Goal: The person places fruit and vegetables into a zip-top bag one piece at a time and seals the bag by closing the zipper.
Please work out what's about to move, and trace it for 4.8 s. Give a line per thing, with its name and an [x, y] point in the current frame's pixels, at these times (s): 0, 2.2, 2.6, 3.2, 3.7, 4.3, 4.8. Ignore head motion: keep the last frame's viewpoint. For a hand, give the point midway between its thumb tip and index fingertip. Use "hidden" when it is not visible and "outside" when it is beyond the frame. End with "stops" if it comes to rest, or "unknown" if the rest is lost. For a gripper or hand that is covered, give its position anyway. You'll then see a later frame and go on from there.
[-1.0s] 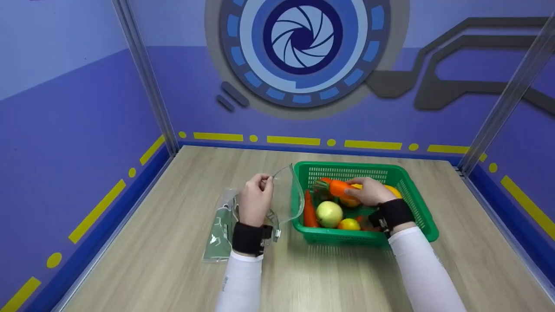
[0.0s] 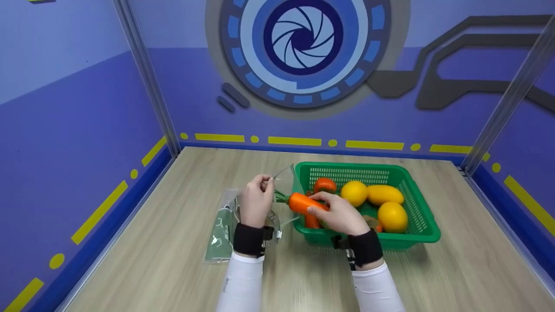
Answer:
carrot with green leafy top: [304, 205] [238, 214] stops
right hand: [311, 206] [265, 218] unknown

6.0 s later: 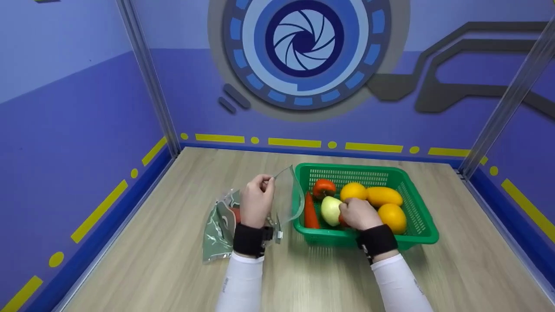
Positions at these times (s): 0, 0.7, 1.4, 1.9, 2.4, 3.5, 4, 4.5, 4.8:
small red-yellow fruit: [343, 218] [333, 208] [297, 187] [275, 190] hidden hidden hidden hidden hidden
right hand: [345, 211] [330, 201] [293, 185] [269, 193] [255, 202] unknown

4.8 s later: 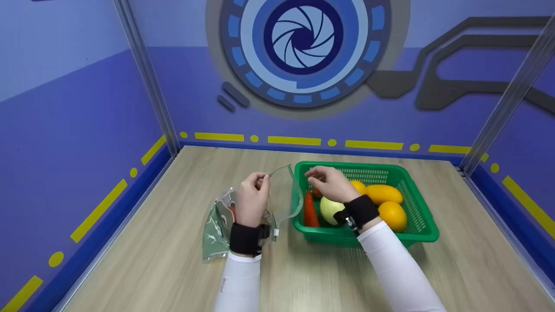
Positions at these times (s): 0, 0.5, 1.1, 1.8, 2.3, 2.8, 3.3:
pale yellow-green pear: [332, 210] [332, 210] [332, 209] [330, 200] [327, 185] [316, 190] [299, 191]
right hand: [309, 181] [325, 191] [324, 208] [327, 202] [325, 186] [315, 188] [297, 189]

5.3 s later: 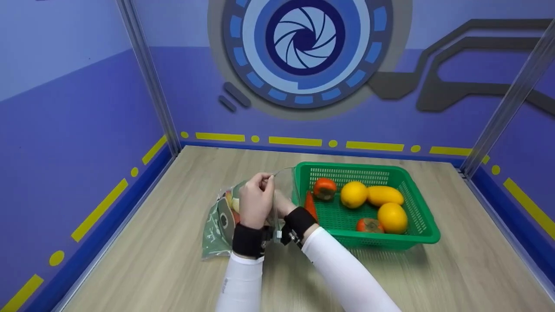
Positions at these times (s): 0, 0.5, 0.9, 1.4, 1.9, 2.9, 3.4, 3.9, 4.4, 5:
red-orange persimmon: [324, 189] [324, 189] [324, 189] [324, 189] [323, 188] [321, 187] [322, 195] [322, 201] [319, 179] [321, 186]

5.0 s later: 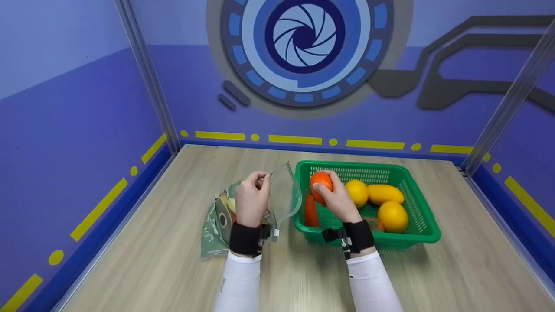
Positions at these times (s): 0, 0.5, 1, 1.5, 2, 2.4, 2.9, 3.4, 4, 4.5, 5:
red-orange persimmon: [321, 185] [294, 192] [280, 197] hidden hidden hidden hidden hidden hidden hidden hidden
right hand: [318, 181] [294, 188] [280, 196] [273, 205] [268, 222] [268, 214] [274, 205] [299, 182] [321, 172] [315, 197] [312, 208]

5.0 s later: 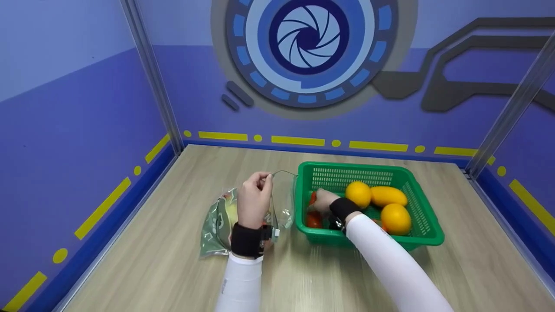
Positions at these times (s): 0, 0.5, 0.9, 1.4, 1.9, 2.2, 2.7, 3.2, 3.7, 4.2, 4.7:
long carrot without leaves: [314, 211] [316, 204] [316, 198] [320, 182] [323, 180] [309, 188] [285, 196] [280, 200] [276, 184] stops
right hand: [314, 209] [315, 207] [316, 198] [320, 180] [323, 177] [308, 186] [280, 201] [273, 211] [273, 205] [273, 209] [277, 204]

